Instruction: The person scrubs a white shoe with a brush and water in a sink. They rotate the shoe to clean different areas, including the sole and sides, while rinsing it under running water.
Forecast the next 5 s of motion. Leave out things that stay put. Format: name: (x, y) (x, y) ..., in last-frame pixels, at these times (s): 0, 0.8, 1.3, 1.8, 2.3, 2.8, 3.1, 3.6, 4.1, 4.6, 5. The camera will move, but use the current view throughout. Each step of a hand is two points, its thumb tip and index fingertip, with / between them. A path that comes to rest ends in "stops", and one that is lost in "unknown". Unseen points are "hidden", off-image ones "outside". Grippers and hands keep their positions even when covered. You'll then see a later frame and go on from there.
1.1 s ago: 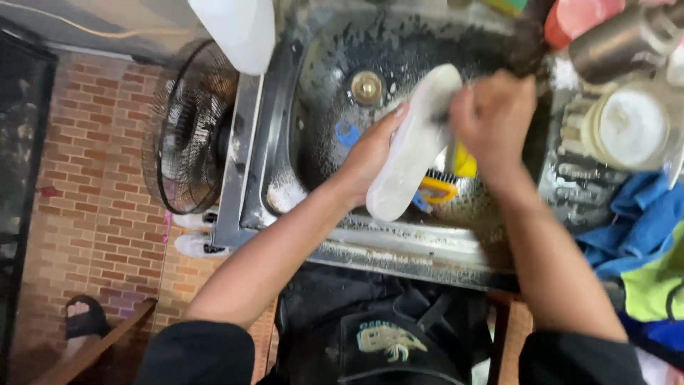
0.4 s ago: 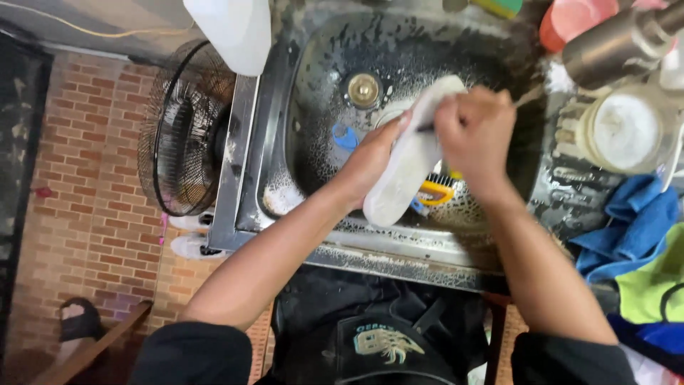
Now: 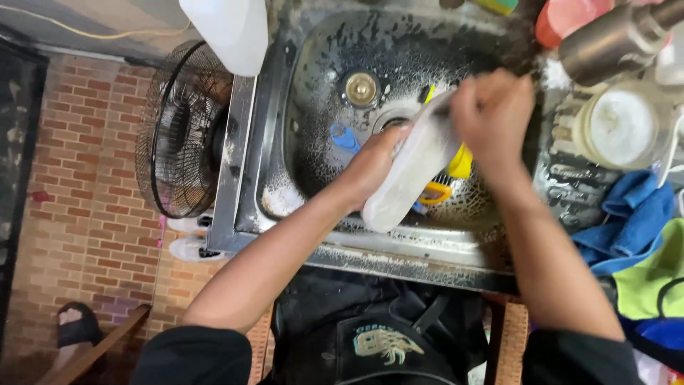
white shoe: (415, 160) (403, 166) (402, 166) (408, 159) (401, 142) (413, 148) (408, 141) (407, 140) (407, 141) (411, 156) (409, 158)
small black-bristled brush: (470, 104) (454, 124) (462, 115) (453, 110) (439, 130) (451, 118) (455, 104) (456, 104) (457, 106) (460, 116) (445, 127)
left hand: (406, 122)/(430, 151) (398, 107)/(422, 132) (381, 99)/(397, 98) (382, 97)/(398, 103) (396, 100)/(410, 112) (411, 112)/(422, 120) (401, 109)/(415, 111) (393, 103)/(414, 103) (392, 107)/(413, 105) (408, 117)/(430, 130) (408, 115)/(430, 135)
right hand: (465, 90)/(475, 126) (444, 105)/(462, 136) (456, 99)/(472, 127) (450, 96)/(463, 125) (431, 109)/(442, 143) (453, 95)/(460, 135) (454, 93)/(467, 128) (458, 84)/(466, 121) (460, 89)/(471, 123) (455, 96)/(465, 133) (438, 101)/(457, 128)

